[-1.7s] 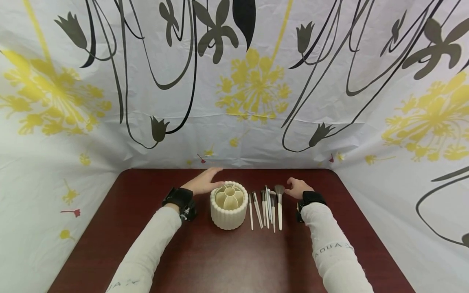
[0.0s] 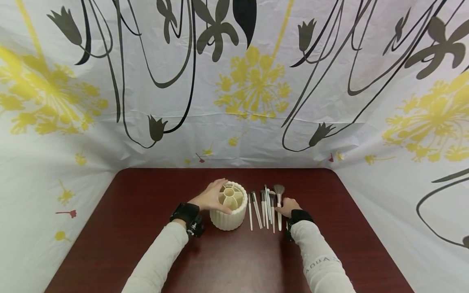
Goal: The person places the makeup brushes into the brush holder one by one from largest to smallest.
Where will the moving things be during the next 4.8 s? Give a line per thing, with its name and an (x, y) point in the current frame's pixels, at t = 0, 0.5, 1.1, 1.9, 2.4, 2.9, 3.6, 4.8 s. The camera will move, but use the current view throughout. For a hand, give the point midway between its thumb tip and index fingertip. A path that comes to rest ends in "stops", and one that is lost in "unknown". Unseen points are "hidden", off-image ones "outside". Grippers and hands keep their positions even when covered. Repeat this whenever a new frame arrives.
large fluffy powder brush: (279, 207) (280, 206) (283, 205) (277, 188) (271, 181) (260, 177) (250, 178) (247, 186)
right hand: (283, 210) (284, 209) (286, 207) (281, 190) (274, 183) (262, 181) (252, 183) (247, 191)

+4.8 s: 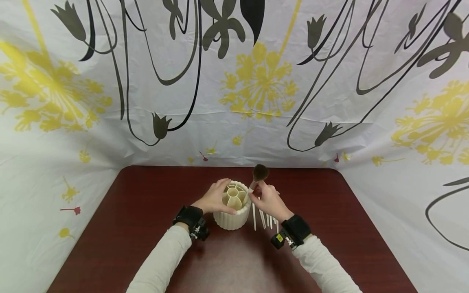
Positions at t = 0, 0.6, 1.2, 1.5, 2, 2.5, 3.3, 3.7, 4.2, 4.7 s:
large fluffy powder brush: (252, 186) (250, 189) (246, 191) (247, 193) (251, 194) (249, 196) (250, 190) stops
right hand: (252, 191) (250, 195) (248, 197) (248, 198) (248, 199) (250, 197) (282, 197) (282, 206) (283, 210) (284, 210)

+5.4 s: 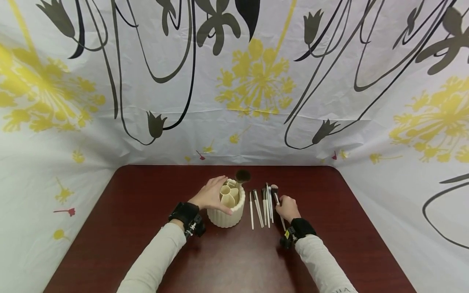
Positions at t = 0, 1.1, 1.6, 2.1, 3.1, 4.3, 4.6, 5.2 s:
medium angled brush with tan bristles: (279, 206) (270, 190) (266, 188) (260, 184) (249, 180) (244, 188) (243, 189) (241, 192)
right hand: (282, 205) (274, 190) (270, 188) (264, 184) (254, 180) (250, 185) (248, 187) (245, 193)

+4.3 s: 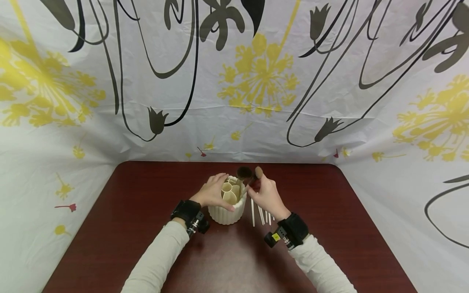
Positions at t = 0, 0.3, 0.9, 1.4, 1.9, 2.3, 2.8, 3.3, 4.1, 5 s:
medium angled brush with tan bristles: (248, 186) (246, 186) (244, 189) (245, 190) (240, 196) (241, 188) stops
right hand: (252, 183) (250, 185) (246, 190) (246, 191) (248, 192) (254, 191) (278, 193) (272, 201) (269, 206) (269, 208)

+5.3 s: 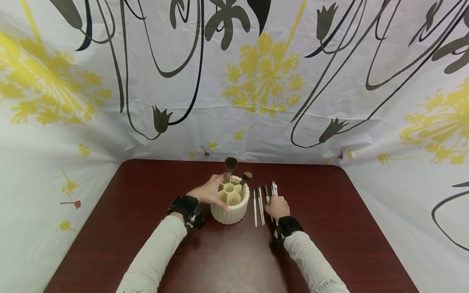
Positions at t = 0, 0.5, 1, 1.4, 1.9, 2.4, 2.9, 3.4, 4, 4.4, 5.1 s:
small flat brush with dark bristles: (268, 202) (268, 199) (267, 194) (267, 190) (265, 188) (261, 187) (258, 185) (256, 188) (251, 192) (250, 194) (248, 196)
right hand: (273, 207) (274, 206) (270, 200) (269, 198) (267, 194) (262, 190) (259, 187) (257, 190) (251, 193) (249, 195) (248, 196)

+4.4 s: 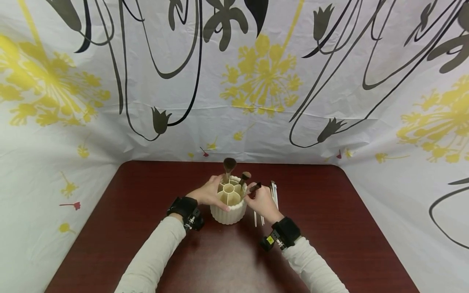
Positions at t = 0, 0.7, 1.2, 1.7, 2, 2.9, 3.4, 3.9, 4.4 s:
right hand: (248, 195) (247, 196) (248, 197) (252, 197) (265, 197) (281, 203) stops

